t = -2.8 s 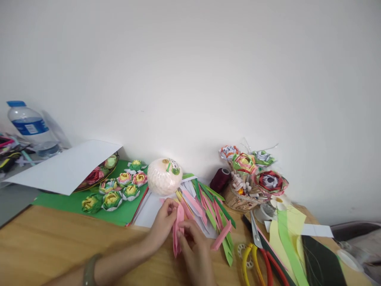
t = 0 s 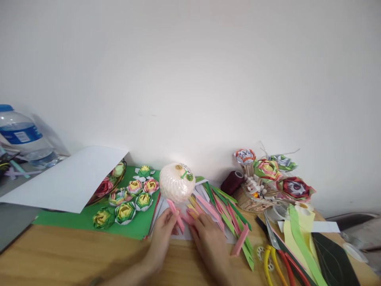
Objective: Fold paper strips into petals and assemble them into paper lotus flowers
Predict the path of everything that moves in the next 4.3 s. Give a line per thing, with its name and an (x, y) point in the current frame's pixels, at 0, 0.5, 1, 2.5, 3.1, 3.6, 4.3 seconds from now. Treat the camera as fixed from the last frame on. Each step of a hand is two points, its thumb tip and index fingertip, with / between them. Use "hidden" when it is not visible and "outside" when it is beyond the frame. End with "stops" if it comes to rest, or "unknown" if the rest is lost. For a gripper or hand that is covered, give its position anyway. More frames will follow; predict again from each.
stack of folded paper strips: (176, 215) (180, 217) (185, 222) (189, 223) (189, 224) (189, 220) (186, 221)
left hand: (181, 210)/(180, 219) (185, 211)/(181, 220) (190, 217)/(191, 224) (191, 221)/(190, 219) (193, 224)/(189, 222) (190, 220)/(191, 219) (189, 218)/(189, 225)
right hand: (194, 225)/(190, 229) (204, 224)/(200, 230) (205, 213)/(202, 220) (195, 222)/(192, 230) (192, 226)/(190, 231) (188, 232)/(189, 229) (189, 231)/(185, 231)

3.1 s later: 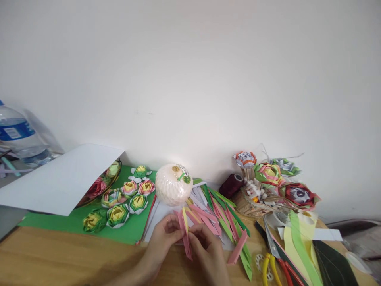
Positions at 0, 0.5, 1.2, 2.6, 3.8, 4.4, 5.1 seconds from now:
left hand: (189, 230)/(184, 227) (185, 225)/(186, 223) (184, 223)/(184, 230) (186, 225)/(188, 228) (187, 226)/(191, 225) (188, 228)/(191, 226) (186, 224)/(190, 223)
right hand: (188, 232)/(186, 237) (183, 238)/(185, 235) (183, 237)/(180, 237) (201, 202)/(199, 207) (224, 202)/(220, 205) (224, 200)/(221, 199) (190, 233)/(183, 225)

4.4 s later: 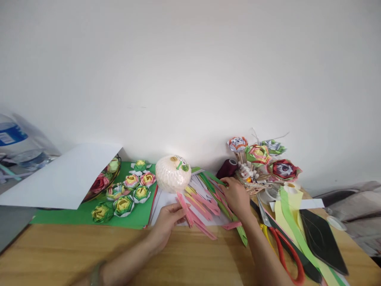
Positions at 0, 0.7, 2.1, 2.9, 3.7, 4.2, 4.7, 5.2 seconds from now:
stack of folded paper strips: (186, 210) (182, 207) (181, 205) (211, 249) (221, 266) (226, 274) (230, 274) (244, 271)
left hand: (189, 209)/(193, 208) (188, 206)/(191, 205) (183, 203)/(184, 200) (202, 240)/(199, 237) (211, 257)/(213, 264) (221, 282)/(226, 260) (224, 260)/(224, 262) (219, 228)/(220, 221)
right hand: (221, 184)/(219, 183) (192, 213)/(185, 208) (187, 210)/(182, 217) (221, 250)/(207, 247) (233, 272)/(224, 274) outside/(221, 264) (245, 285)/(230, 269) (247, 282)/(241, 272)

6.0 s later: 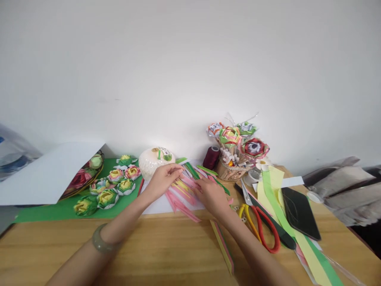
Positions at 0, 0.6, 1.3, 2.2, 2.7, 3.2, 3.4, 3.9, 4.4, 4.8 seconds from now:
stack of folded paper strips: (190, 183) (185, 175) (181, 179) (186, 177) (186, 176) (187, 175) (187, 176) (179, 171) stops
left hand: (183, 170)/(185, 170) (187, 171)/(187, 175) (183, 178)/(187, 173) (187, 175)/(188, 177) (187, 175)/(188, 179) (189, 177)/(191, 172) (189, 177)/(193, 175) (183, 170)/(186, 167) stops

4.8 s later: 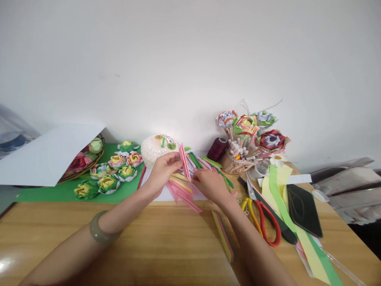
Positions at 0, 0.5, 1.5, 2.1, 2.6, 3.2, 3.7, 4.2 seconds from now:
left hand: (188, 161)/(190, 158) (188, 161)/(188, 158) (187, 161)/(181, 158) (190, 160)/(198, 155) (192, 164)/(201, 163) (187, 160)/(187, 163) (191, 165)/(187, 168) (190, 163)/(189, 165)
right hand: (197, 179)/(195, 184) (200, 164)/(200, 169) (184, 172)/(185, 180) (191, 169)/(194, 184) (189, 169)/(195, 186) (224, 165)/(219, 169) (201, 168)/(202, 168) (213, 159)/(209, 162)

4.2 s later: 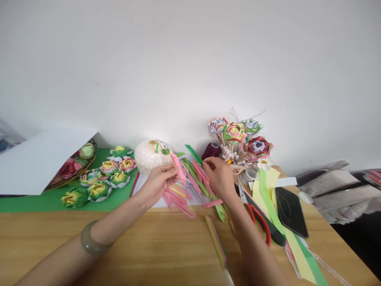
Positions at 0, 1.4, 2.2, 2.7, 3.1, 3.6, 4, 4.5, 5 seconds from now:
stack of folded paper strips: (178, 168) (174, 169) (206, 209) (232, 242) (232, 257) (231, 260) stops
folded yellow paper strip: hidden hidden (171, 191) (171, 191) (171, 191) (171, 191) (171, 191) (168, 190) (190, 172)
left hand: (184, 169)/(182, 171) (180, 165)/(179, 168) (203, 203)/(199, 201) (211, 239)/(221, 240) (205, 245)/(220, 248) (198, 177)/(202, 177) (182, 159)/(185, 159) (180, 157)/(184, 158) (187, 169)/(184, 179)
right hand: (206, 165)/(202, 167) (182, 180)/(180, 187) (213, 217)/(203, 206) (240, 259)/(235, 245) (236, 266)/(235, 254) (220, 207)/(215, 207) (183, 191)/(183, 191) (186, 195)/(183, 198) (192, 176)/(193, 185)

